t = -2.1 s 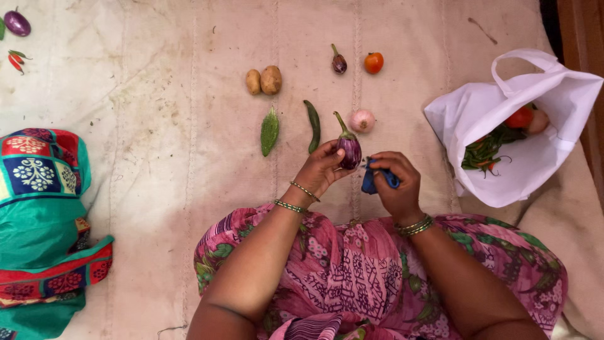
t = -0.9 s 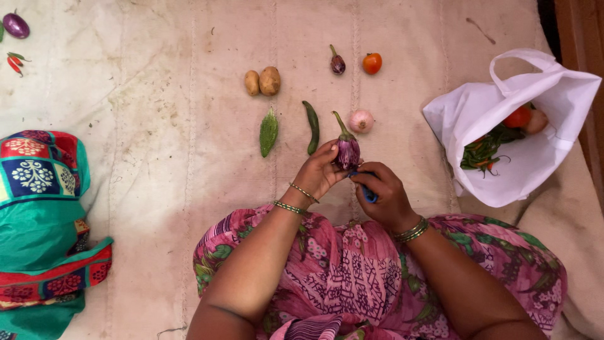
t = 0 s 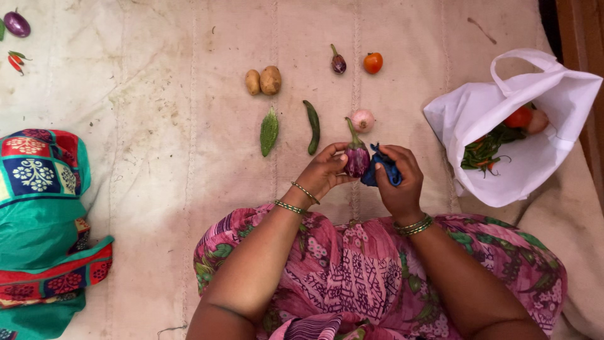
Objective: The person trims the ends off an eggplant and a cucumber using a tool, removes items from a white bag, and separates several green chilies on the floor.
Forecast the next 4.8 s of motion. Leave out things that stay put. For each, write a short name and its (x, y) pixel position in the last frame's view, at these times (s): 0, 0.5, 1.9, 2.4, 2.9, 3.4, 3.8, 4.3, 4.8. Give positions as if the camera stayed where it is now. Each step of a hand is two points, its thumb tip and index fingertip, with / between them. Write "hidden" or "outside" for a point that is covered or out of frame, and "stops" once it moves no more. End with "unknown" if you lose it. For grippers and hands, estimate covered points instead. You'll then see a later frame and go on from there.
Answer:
large purple eggplant: (357, 160) (350, 154) (351, 154) (344, 150) (357, 162) (351, 155) (349, 152) (357, 161) (356, 165)
blue cloth: (381, 169) (368, 185) (366, 191) (374, 182) (380, 173) (367, 190) (370, 193) (382, 173) (377, 191)
left hand: (346, 157)/(353, 146) (337, 150)/(347, 142) (343, 153)/(351, 145) (338, 149)/(345, 139) (348, 157)/(359, 152) (339, 150)/(351, 147) (337, 146)/(349, 143) (344, 156)/(357, 149) (346, 159)/(357, 151)
right hand: (379, 164)/(381, 149) (363, 183)/(357, 172) (357, 186)/(354, 175) (373, 172)/(370, 164) (377, 167)/(380, 151) (361, 186)/(356, 175) (366, 186)/(361, 181) (382, 165)/(383, 153) (368, 177)/(363, 165)

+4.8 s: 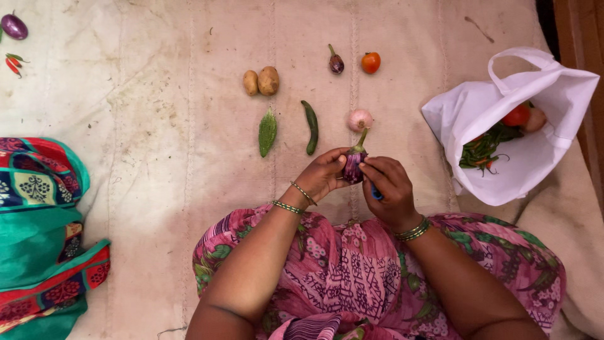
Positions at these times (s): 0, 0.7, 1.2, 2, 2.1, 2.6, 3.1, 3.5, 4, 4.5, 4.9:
large purple eggplant: (354, 165) (347, 152) (354, 160) (349, 156) (346, 155) (353, 159) (354, 164) (346, 154) (337, 151) (352, 170) (346, 156)
blue cloth: (376, 191) (371, 192) (383, 173) (364, 186) (363, 190) (385, 173) (375, 171) (358, 177) (358, 177) (374, 164) (359, 171)
left hand: (344, 159)/(356, 150) (340, 151)/(348, 141) (346, 157)/(356, 148) (340, 153)/(351, 145) (340, 153)/(349, 144) (344, 155)/(354, 147) (346, 159)/(358, 153) (337, 150)/(348, 145) (332, 148)/(337, 142) (351, 166)/(354, 161) (344, 160)/(348, 150)
right hand: (366, 177)/(361, 165) (372, 181)/(367, 179) (389, 163)/(389, 156) (356, 184)/(352, 174) (355, 186)/(351, 178) (394, 161)/(393, 156) (359, 176)/(377, 148) (350, 181)/(354, 151) (355, 182)/(353, 161) (367, 163)/(372, 144) (353, 178)/(357, 152)

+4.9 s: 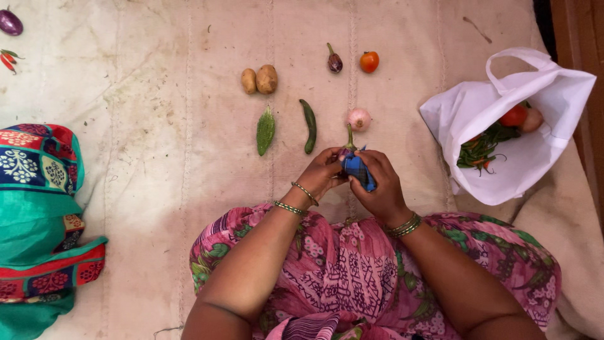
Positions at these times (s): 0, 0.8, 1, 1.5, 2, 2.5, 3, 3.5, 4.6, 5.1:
large purple eggplant: (345, 157) (338, 148) (339, 151) (346, 154) (335, 146) (349, 156) (345, 151) (337, 147) (338, 148) (331, 149)
blue cloth: (359, 171) (363, 171) (376, 162) (360, 169) (348, 183) (380, 164) (352, 174) (359, 178) (352, 182) (351, 182)
left hand: (343, 161)/(348, 151) (330, 146)/(337, 139) (330, 148)/(337, 141) (340, 156)/(348, 146) (326, 147)/(332, 138) (346, 159)/(348, 143) (337, 152)/(342, 142) (330, 145)/(340, 140) (329, 142)/(340, 140) (331, 148)/(334, 140)
right hand: (353, 178)/(357, 153) (360, 178)/(360, 158) (369, 166)/(376, 146) (355, 178)/(360, 152) (350, 193)/(345, 173) (375, 169)/(381, 149) (355, 186)/(348, 166) (359, 184)/(355, 164) (353, 188)/(348, 165) (353, 189)/(347, 170)

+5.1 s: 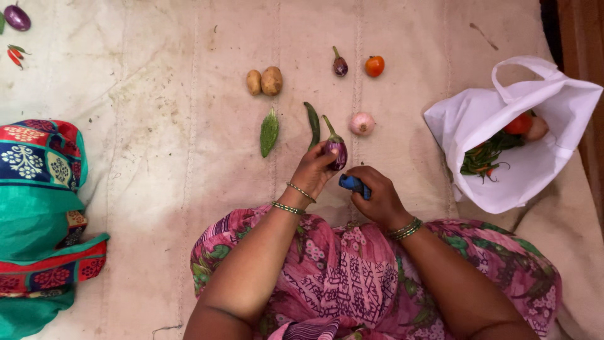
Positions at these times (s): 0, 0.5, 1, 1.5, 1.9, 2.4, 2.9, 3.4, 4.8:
large purple eggplant: (335, 152) (335, 161) (312, 74) (323, 63) stops
blue cloth: (354, 185) (353, 182) (352, 184) (353, 183) (353, 180) (399, 158) (522, 156) hidden (486, 164)
left hand: (335, 151)/(338, 142) (339, 163)/(337, 153) (324, 76)/(310, 77) (333, 73)/(314, 62) (327, 78)/(310, 62) (310, 170)/(310, 161) (323, 154)/(323, 151) (324, 158)/(324, 155) (325, 158)/(325, 156)
right hand: (356, 192)/(350, 173) (354, 191)/(351, 176) (353, 191)/(349, 177) (355, 190)/(350, 175) (356, 189)/(351, 176) (399, 158)/(398, 153) (535, 138)/(540, 132) (461, 141)/(478, 129) (486, 140)/(514, 133)

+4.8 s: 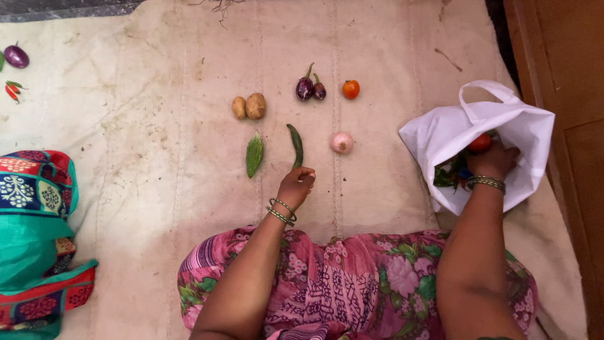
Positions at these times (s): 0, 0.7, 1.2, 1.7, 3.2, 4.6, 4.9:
blue cloth: (464, 175) (454, 189) (455, 194) (493, 201) (363, 189) (359, 188) (335, 195)
thick dark green cucumber: hidden hidden hidden (488, 164) (341, 207) (316, 194) (325, 201)
left hand: (313, 175)/(313, 174) (314, 174)/(314, 173) (313, 173)/(313, 172) (313, 172)/(313, 170) (338, 194)/(343, 187) (307, 164)/(330, 170) (322, 169)/(337, 184)
right hand: (463, 153)/(488, 145) (449, 176)/(464, 159) (445, 176)/(461, 167) (505, 177)/(509, 181) (393, 172)/(377, 171) (356, 185)/(361, 171) (335, 200)/(335, 177)

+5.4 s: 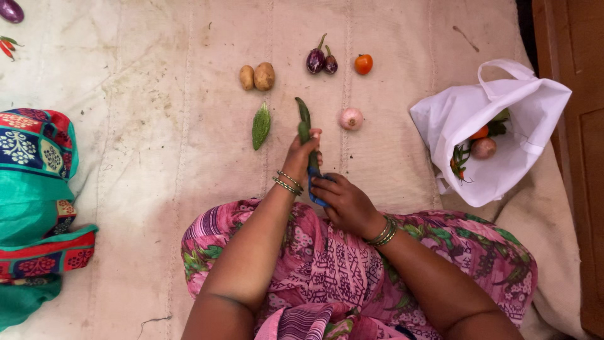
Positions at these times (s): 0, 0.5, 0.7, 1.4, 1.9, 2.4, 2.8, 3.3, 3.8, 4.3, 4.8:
blue cloth: (317, 188) (342, 189) (331, 203) (372, 160) (387, 148) (347, 168) (347, 163) (403, 141) (346, 170) (360, 158) (388, 147)
thick dark green cucumber: (311, 157) (309, 159) (316, 161) (334, 144) (352, 160) (340, 149) (347, 156) (351, 156) (345, 153) (345, 163) (345, 156)
left hand: (317, 135)/(320, 131) (310, 131)/(324, 129) (322, 136)/(333, 132) (288, 122)/(330, 123) (343, 166)/(355, 158) (319, 136)/(344, 150) (324, 139)/(347, 164) (344, 160)/(353, 156) (329, 139)/(351, 152) (334, 143)/(349, 161) (338, 150)/(350, 156)
right hand: (328, 203)/(312, 187) (333, 182)/(334, 178) (320, 201)/(320, 193) (361, 160)/(363, 150) (377, 148)/(379, 135) (342, 177)/(347, 161) (346, 164)/(348, 151) (409, 134)/(416, 123) (348, 167)/(352, 156) (358, 158)/(357, 146) (396, 137)/(396, 133)

